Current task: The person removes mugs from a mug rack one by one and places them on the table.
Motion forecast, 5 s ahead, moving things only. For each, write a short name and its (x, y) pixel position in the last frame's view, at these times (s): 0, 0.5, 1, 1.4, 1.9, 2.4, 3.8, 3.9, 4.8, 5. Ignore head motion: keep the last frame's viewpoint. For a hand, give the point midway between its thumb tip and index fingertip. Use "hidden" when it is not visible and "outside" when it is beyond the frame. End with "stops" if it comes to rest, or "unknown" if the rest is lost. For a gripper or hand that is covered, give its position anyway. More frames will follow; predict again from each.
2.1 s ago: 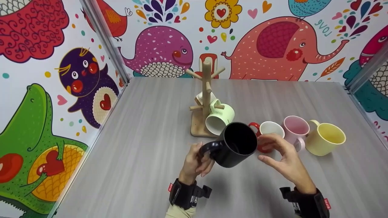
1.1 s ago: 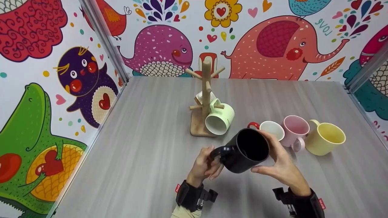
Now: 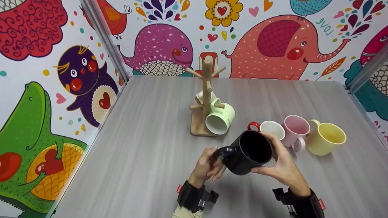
black mug: (247, 153) (249, 153) (253, 154) (255, 154) (268, 150) (304, 150) (331, 163) (331, 163) (327, 163) (327, 164)
left hand: (213, 161) (214, 160) (221, 158) (224, 150) (211, 141) (199, 136) (198, 138) stops
right hand: (254, 154) (254, 156) (258, 155) (260, 155) (275, 152) (313, 152) (345, 167) (343, 167) (336, 165) (336, 164)

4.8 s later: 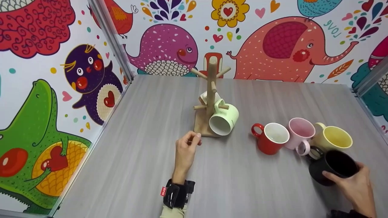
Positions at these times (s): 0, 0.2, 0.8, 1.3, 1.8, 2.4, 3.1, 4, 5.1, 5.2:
light green ribbed mug: (224, 119) (224, 119) (224, 119) (224, 119) (224, 119) (224, 119) (224, 119) (224, 119) (212, 126) (210, 126)
cream white mug: (206, 98) (206, 98) (206, 98) (206, 98) (206, 98) (206, 98) (206, 98) hidden (219, 104) (220, 105)
left hand: (200, 140) (200, 140) (199, 139) (202, 140) (205, 140) (207, 139) (207, 108) (215, 71) (209, 72) (209, 72)
right hand: (341, 170) (341, 169) (356, 155) (295, 149) (263, 155) (260, 158) (258, 159) (261, 160) stops

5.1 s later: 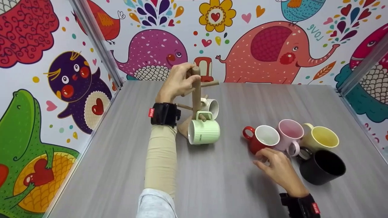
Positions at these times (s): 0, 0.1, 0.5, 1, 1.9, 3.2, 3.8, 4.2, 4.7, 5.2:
light green ribbed mug: (204, 131) (202, 131) (202, 132) (201, 131) (194, 132) (201, 133) (188, 130) stops
left hand: (199, 77) (199, 77) (198, 77) (197, 78) (196, 77) (195, 117) (207, 123) (212, 122) (207, 123) (205, 125)

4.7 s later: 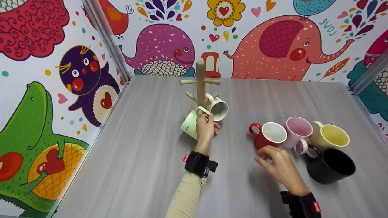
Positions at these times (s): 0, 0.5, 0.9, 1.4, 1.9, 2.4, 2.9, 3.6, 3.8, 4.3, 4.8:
light green ribbed mug: (193, 125) (196, 125) (193, 127) (195, 131) (203, 136) (215, 136) (223, 136) (230, 138) (231, 138) (234, 140) (241, 144)
left hand: (213, 119) (210, 121) (206, 127) (195, 135) (194, 141) (196, 144) (195, 150) (198, 153) (199, 154) (202, 155) (207, 156)
right hand: (257, 161) (257, 162) (256, 162) (256, 160) (256, 159) (259, 155) (262, 150) (264, 149) (264, 150) (257, 152) (253, 150)

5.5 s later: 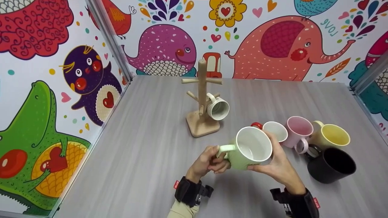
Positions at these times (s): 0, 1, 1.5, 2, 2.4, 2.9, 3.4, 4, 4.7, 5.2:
light green ribbed mug: (249, 148) (256, 148) (256, 150) (255, 151) (262, 148) (279, 149) (291, 154) (301, 156) (303, 161) (305, 159)
left hand: (215, 158) (224, 152) (225, 152) (226, 150) (214, 137) (213, 139) (209, 137) stops
right hand: (253, 152) (257, 153) (259, 153) (259, 153) (269, 152) (287, 155) (299, 160) (311, 163) (313, 168) (314, 166)

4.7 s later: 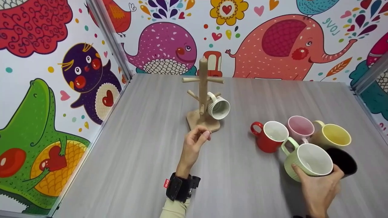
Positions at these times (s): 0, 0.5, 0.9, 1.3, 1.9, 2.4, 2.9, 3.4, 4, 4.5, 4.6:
left hand: (209, 136) (208, 136) (209, 136) (208, 135) (208, 136) (211, 137) (210, 140) (207, 135) (198, 84) (205, 66) (205, 66)
right hand: (314, 168) (315, 166) (313, 166) (312, 167) (316, 163) (301, 147) (277, 151) (277, 153) stops

